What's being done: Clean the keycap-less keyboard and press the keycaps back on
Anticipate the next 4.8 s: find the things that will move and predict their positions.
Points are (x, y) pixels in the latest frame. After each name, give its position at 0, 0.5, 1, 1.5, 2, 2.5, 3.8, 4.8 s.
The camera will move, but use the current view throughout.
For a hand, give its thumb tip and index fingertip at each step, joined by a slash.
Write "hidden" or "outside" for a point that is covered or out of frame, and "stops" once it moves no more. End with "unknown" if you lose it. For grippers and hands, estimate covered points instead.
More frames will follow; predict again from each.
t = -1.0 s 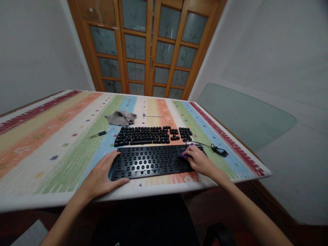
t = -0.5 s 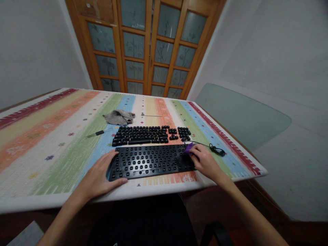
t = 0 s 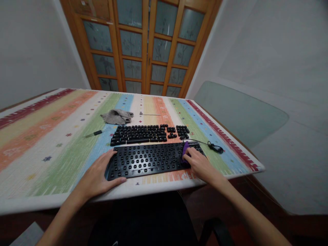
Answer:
purple cleaning cloth: (185, 150) (189, 150) (185, 154) (197, 146) (189, 157) (185, 153) (186, 153) (189, 156)
right hand: (192, 161)/(184, 162) (196, 154)/(192, 153) (187, 161)/(183, 162) (203, 146)/(201, 146) (193, 162)/(190, 162) (188, 164)/(182, 163) (191, 158)/(188, 156) (190, 170)/(183, 167)

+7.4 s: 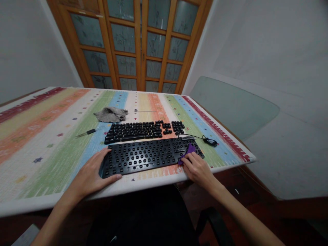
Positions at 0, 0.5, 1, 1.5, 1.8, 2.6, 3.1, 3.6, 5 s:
purple cleaning cloth: (188, 152) (189, 151) (188, 152) (190, 151) (189, 152) (196, 153) (196, 150) (197, 150) (207, 150)
right hand: (185, 163)/(181, 162) (190, 163)/(182, 163) (188, 163)/(180, 163) (191, 164)/(184, 163) (190, 165)/(182, 162) (198, 163)/(188, 161) (199, 155)/(192, 154) (199, 154)/(194, 155) (209, 148)/(206, 148)

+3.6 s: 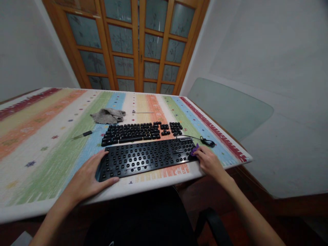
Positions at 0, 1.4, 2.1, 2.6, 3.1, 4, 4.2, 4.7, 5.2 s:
purple cleaning cloth: (195, 150) (204, 151) (200, 148) (194, 148) (189, 143) (192, 148) (187, 148) (191, 146) (194, 147)
right hand: (197, 154)/(192, 156) (207, 148)/(203, 149) (200, 150)/(195, 149) (196, 151)/(192, 152) (192, 145)/(186, 145) (194, 149)/(188, 150) (192, 149)/(185, 150) (195, 148)/(189, 149) (197, 147)/(194, 148)

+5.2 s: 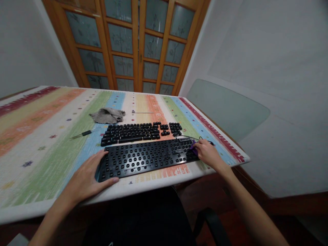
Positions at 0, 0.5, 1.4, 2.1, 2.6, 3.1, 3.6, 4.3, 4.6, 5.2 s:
purple cleaning cloth: (193, 148) (194, 145) (185, 142) (188, 144) (192, 148) (195, 140) (194, 142) (174, 128) (151, 124) (111, 104)
left hand: (116, 178)/(109, 151) (116, 178)/(109, 151) (116, 177)/(109, 151) (116, 177)/(109, 151) (116, 177)/(108, 152) (115, 177)/(108, 152) (115, 177)/(107, 152) (115, 177)/(109, 153) (112, 178)/(109, 149) (112, 109)/(116, 105)
right hand: (197, 147)/(193, 149) (195, 148)/(191, 149) (190, 145)/(184, 147) (192, 146)/(187, 148) (193, 144)/(188, 147) (197, 143)/(193, 141) (197, 145)/(191, 144) (176, 128)/(179, 128) (153, 125)/(156, 126) (125, 114)/(120, 109)

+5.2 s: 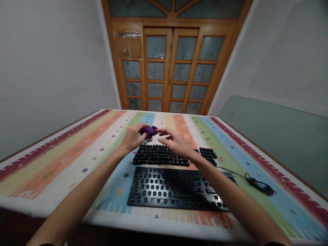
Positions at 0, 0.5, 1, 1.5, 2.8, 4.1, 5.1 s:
purple cleaning cloth: (149, 131) (139, 132) stops
black keycap: hidden hidden (141, 145) (141, 144) (135, 140) (135, 168) (137, 169)
left hand: (147, 132)/(150, 129) (137, 134)/(140, 133) (139, 140)/(141, 139) (140, 144)/(142, 143) (140, 141)/(140, 141) (137, 170)/(137, 168) (138, 170)/(139, 170)
right hand: (158, 139)/(154, 134) (182, 140)/(179, 139) (202, 143)/(200, 142) (207, 149)/(205, 150) (202, 153)/(199, 152) (201, 155)/(198, 154) (200, 157)/(196, 156)

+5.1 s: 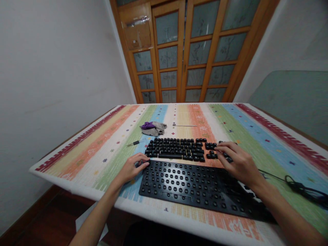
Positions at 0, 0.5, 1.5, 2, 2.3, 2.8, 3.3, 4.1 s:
black keycap: hidden hidden (156, 139) (156, 139) (156, 139) (156, 139) (156, 137) (154, 155)
left hand: (148, 163)/(150, 163) (148, 163)/(149, 164) (148, 164)/(149, 164) (148, 162)/(150, 161) (148, 159)/(150, 158) (155, 139)/(157, 139) (156, 137)/(156, 138) (154, 155)/(155, 155)
right hand: (217, 152)/(213, 151) (216, 153)/(212, 153) (199, 217)/(182, 172) (196, 207)/(182, 169) (195, 207)/(181, 169) (189, 192)/(182, 168) (187, 178)/(182, 165) (157, 158)/(154, 155)

